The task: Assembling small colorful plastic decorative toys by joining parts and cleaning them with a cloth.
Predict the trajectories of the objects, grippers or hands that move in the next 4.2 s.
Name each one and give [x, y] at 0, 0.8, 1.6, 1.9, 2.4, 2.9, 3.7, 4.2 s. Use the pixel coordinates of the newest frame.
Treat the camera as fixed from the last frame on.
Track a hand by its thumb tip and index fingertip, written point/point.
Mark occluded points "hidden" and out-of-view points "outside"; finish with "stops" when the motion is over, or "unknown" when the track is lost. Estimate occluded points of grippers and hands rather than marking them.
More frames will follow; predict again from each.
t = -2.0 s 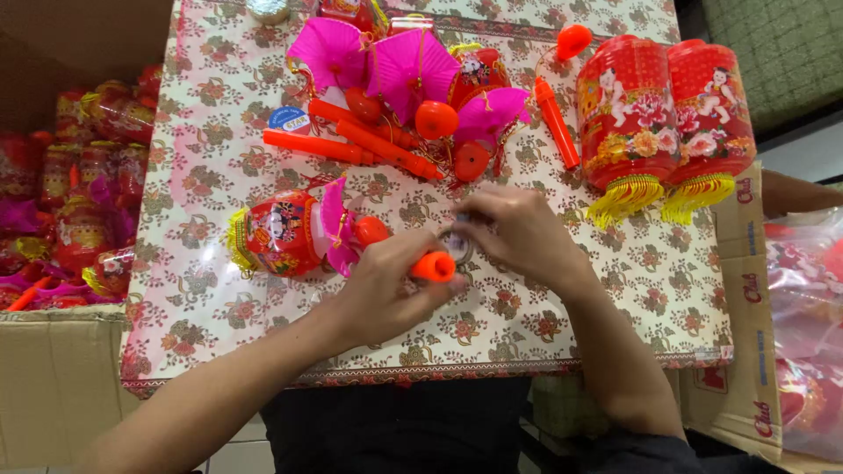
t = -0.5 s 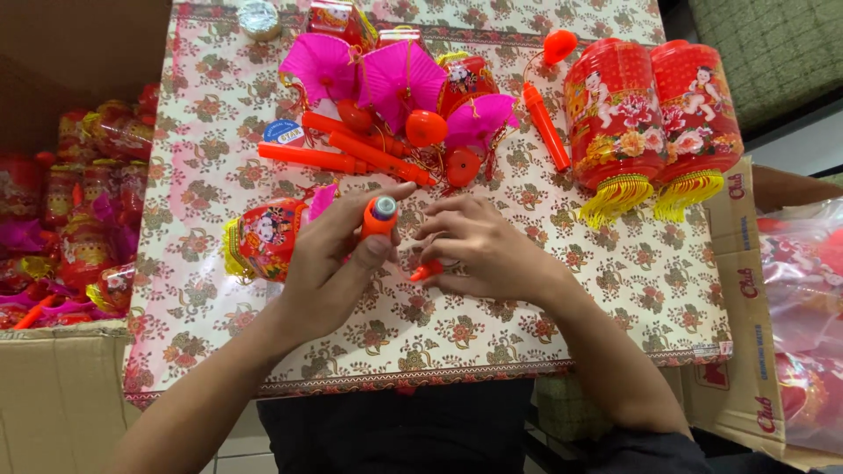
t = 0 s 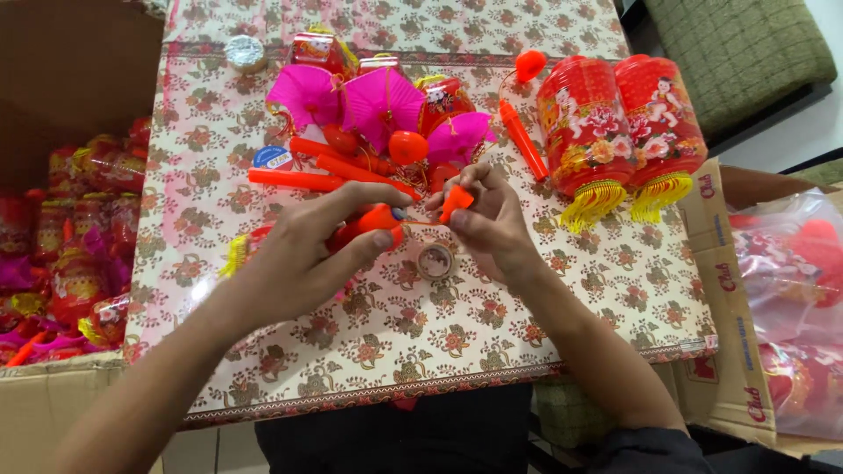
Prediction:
orange tube handle: [369, 226] [377, 243] [379, 282] [384, 259] [399, 268] [383, 263] [399, 256] [383, 243]
small orange handle cap: [456, 201] [407, 240] [395, 282] [415, 257] [417, 267] [430, 261] [443, 253] [438, 246]
left hand: [387, 235]/[404, 202] [379, 240]/[383, 229] [381, 292]/[360, 292] [396, 266]/[389, 243] [399, 281]/[388, 272] [380, 277]/[396, 224] [404, 269]/[401, 244] [359, 222]/[348, 266]
right hand: [452, 215]/[463, 184] [411, 249]/[413, 236] [403, 286]/[399, 287] [407, 282]/[418, 249] [414, 276]/[414, 256] [424, 272]/[433, 255] [435, 265]/[432, 241] [426, 258]/[433, 237]

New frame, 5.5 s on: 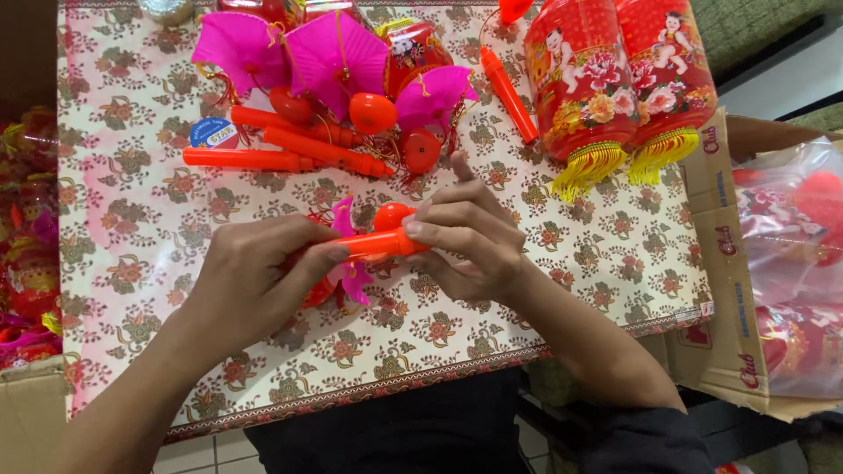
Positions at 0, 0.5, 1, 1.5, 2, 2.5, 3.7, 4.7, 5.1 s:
small red lantern with pink roof and yellow tassel: [329, 270] [329, 270] [329, 270] [329, 270] [326, 256] [367, 219] [385, 209] [403, 180] [293, 202]
orange tube handle: [362, 246] [348, 241] [358, 248] [357, 256] [299, 192] [251, 178] [287, 213] [235, 180] [213, 173]
small orange handle cap: [412, 240] [410, 237] [413, 237] [414, 255] [349, 145] [209, 98] [293, 156] [245, 105] [45, 99]
left hand: [343, 247]/[340, 250] [349, 265]/[336, 225] [356, 263]/[334, 235] [359, 256]/[341, 236] [298, 220]/[316, 181] [228, 175]/[266, 158] [280, 199]/[284, 195] [221, 174]/[251, 149] [334, 234]/[261, 127]
right hand: [406, 254]/[413, 232] [400, 259]/[414, 231] [403, 247]/[409, 239] [414, 269]/[404, 233] [446, 181]/[424, 176] [367, 275]/[380, 191] [421, 272]/[401, 162] [430, 220]/[417, 135] [345, 274]/[350, 133]

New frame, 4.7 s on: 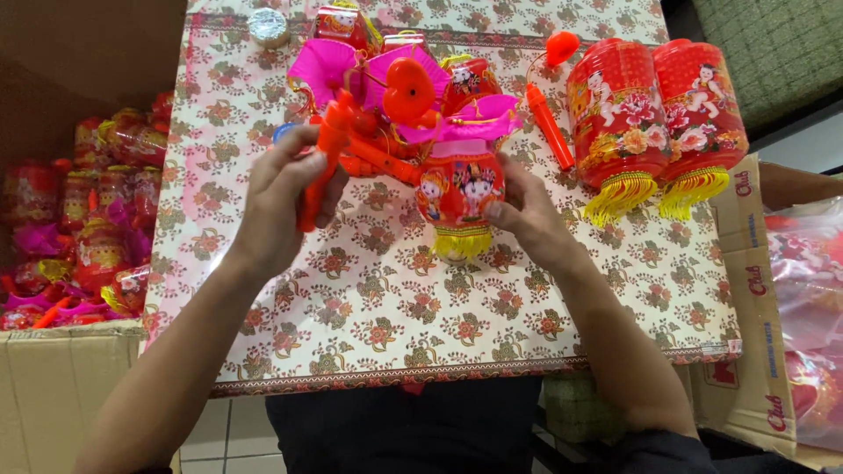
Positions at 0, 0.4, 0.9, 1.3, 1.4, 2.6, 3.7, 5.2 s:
small red lantern with pink roof and yellow tassel: [461, 178] [384, 184] [141, 73] [197, 86] [178, 86] [314, 133] [386, 172] [407, 187]
orange tube handle: [323, 169] [313, 158] [42, 86] [95, 77] [84, 77] [236, 111] [337, 191] [362, 200]
small orange handle cap: [341, 111] [201, 93] outside [62, 54] [50, 57] [215, 88] [305, 155] hidden
white cloth: hidden hidden hidden hidden hidden [400, 99] [411, 206] [449, 229]
left hand: [316, 161]/[338, 146] [403, 214]/[352, 127] [47, 85]/[68, 98] [102, 89]/[135, 70] [83, 90]/[123, 64] [279, 127]/[292, 103] [373, 197]/[359, 164] [407, 225]/[385, 156]
right hand: [478, 216]/[469, 150] [400, 256]/[416, 142] [341, 116]/[327, 112] [324, 113]/[329, 110] [319, 112]/[339, 123] [439, 41]/[452, 48] [434, 276]/[417, 207] [463, 225]/[448, 205]

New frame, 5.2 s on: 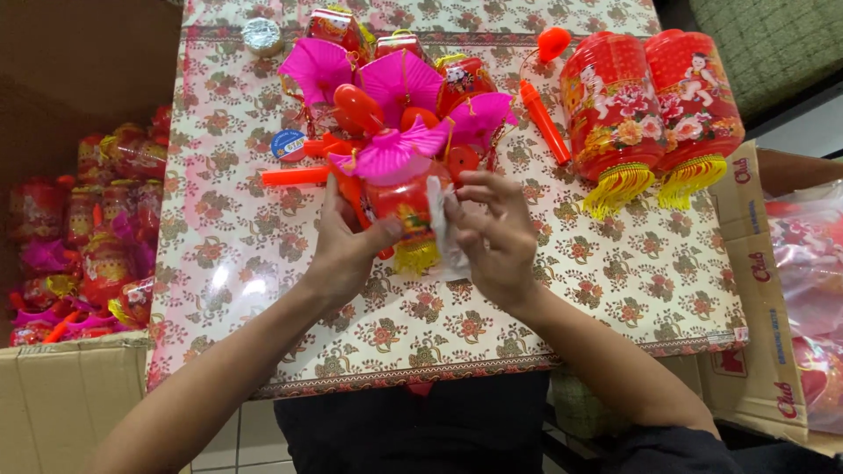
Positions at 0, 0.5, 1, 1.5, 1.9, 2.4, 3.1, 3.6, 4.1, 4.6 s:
small red lantern with pink roof and yellow tassel: [402, 191] [414, 206] [410, 211] [431, 197] [412, 204] [416, 204] [424, 214] [416, 191] [401, 205] [407, 212]
orange tube handle: [358, 205] [370, 201] [359, 187] [377, 197] [376, 214] [380, 215] [388, 229] [367, 201] [378, 229] [372, 209]
white cloth: [445, 230] [468, 269] [466, 264] [483, 246] [458, 247] [469, 253] [476, 260] [450, 256] [449, 259] [475, 257]
left hand: [403, 229]/[380, 161] [415, 234]/[398, 171] [399, 233]/[391, 171] [408, 214]/[396, 163] [418, 243]/[400, 183] [427, 247]/[400, 181] [425, 248]/[416, 212] [373, 224]/[377, 162] [392, 227]/[405, 175] [398, 241]/[400, 195]
right hand: [459, 226]/[444, 207] [434, 241]/[438, 175] [446, 245]/[435, 212] [480, 194]/[471, 179] [448, 224]/[442, 171] [452, 223]/[447, 215] [475, 198]/[467, 243] [431, 242]/[457, 177] [450, 236]/[446, 219] [448, 225]/[443, 198]

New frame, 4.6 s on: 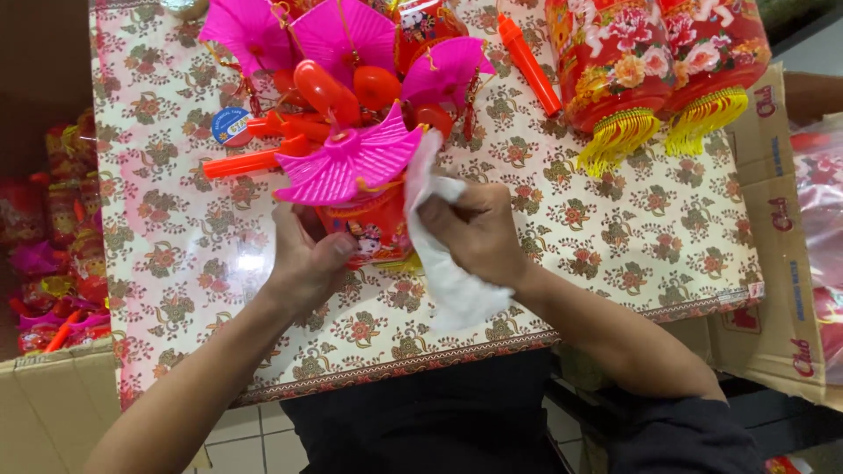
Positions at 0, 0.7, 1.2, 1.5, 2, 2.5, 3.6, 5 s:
small red lantern with pink roof and yellow tassel: [362, 204] [370, 207] [355, 199] [365, 183] [357, 194] [363, 206] [362, 200] [387, 197]
orange tube handle: [315, 208] [302, 174] [305, 173] [308, 173] [312, 201] [302, 159] hidden [328, 212]
small orange handle cap: hidden [294, 152] hidden hidden hidden hidden hidden [302, 173]
white cloth: [445, 250] [455, 272] [430, 252] [411, 254] [404, 268] [416, 262] [410, 271] [418, 275]
left hand: [352, 241]/[354, 183] [387, 257]/[333, 167] [335, 229]/[364, 177] [320, 194]/[339, 144] [348, 221]/[351, 159] [358, 253]/[364, 187] [343, 226]/[369, 167] [405, 256]/[350, 178]
right hand: [411, 216]/[403, 183] [415, 227]/[416, 186] [413, 223]/[414, 188] [393, 234]/[408, 160] [390, 243]/[406, 176] [411, 215]/[414, 186] [422, 206]/[408, 166] [421, 203]/[437, 191]

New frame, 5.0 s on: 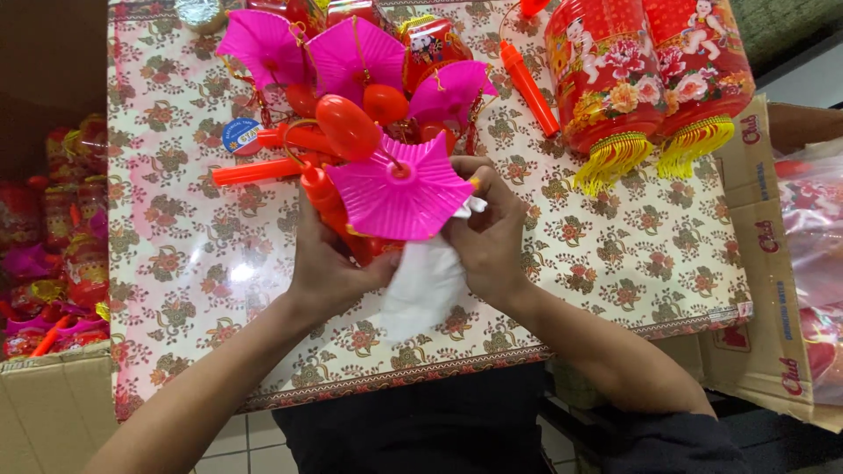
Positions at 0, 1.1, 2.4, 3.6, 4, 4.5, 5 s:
small red lantern with pink roof and yellow tassel: [395, 204] [369, 206] [380, 209] [575, 67] [632, 103] [705, 175] [713, 141]
orange tube handle: [337, 217] hidden hidden [480, 60] [558, 93] [643, 182] [661, 153]
small orange handle cap: [314, 179] hidden hidden outside [556, 66] [634, 153] hidden
white cloth: [424, 279] [429, 260] [461, 226] [275, 237] stops
left hand: [410, 262]/[360, 185] [346, 231]/[369, 190] [352, 229]/[384, 185] [577, 60]/[498, 20] [648, 90]/[511, 89] [746, 185]/[595, 149] [770, 179]/[628, 134]
right hand: [428, 210]/[443, 199] [400, 244]/[412, 176] [427, 169]/[418, 166] [613, 140]/[663, 8] [706, 120]/[768, 27] [723, 104]/[786, 30] [826, 67]/[773, 31]

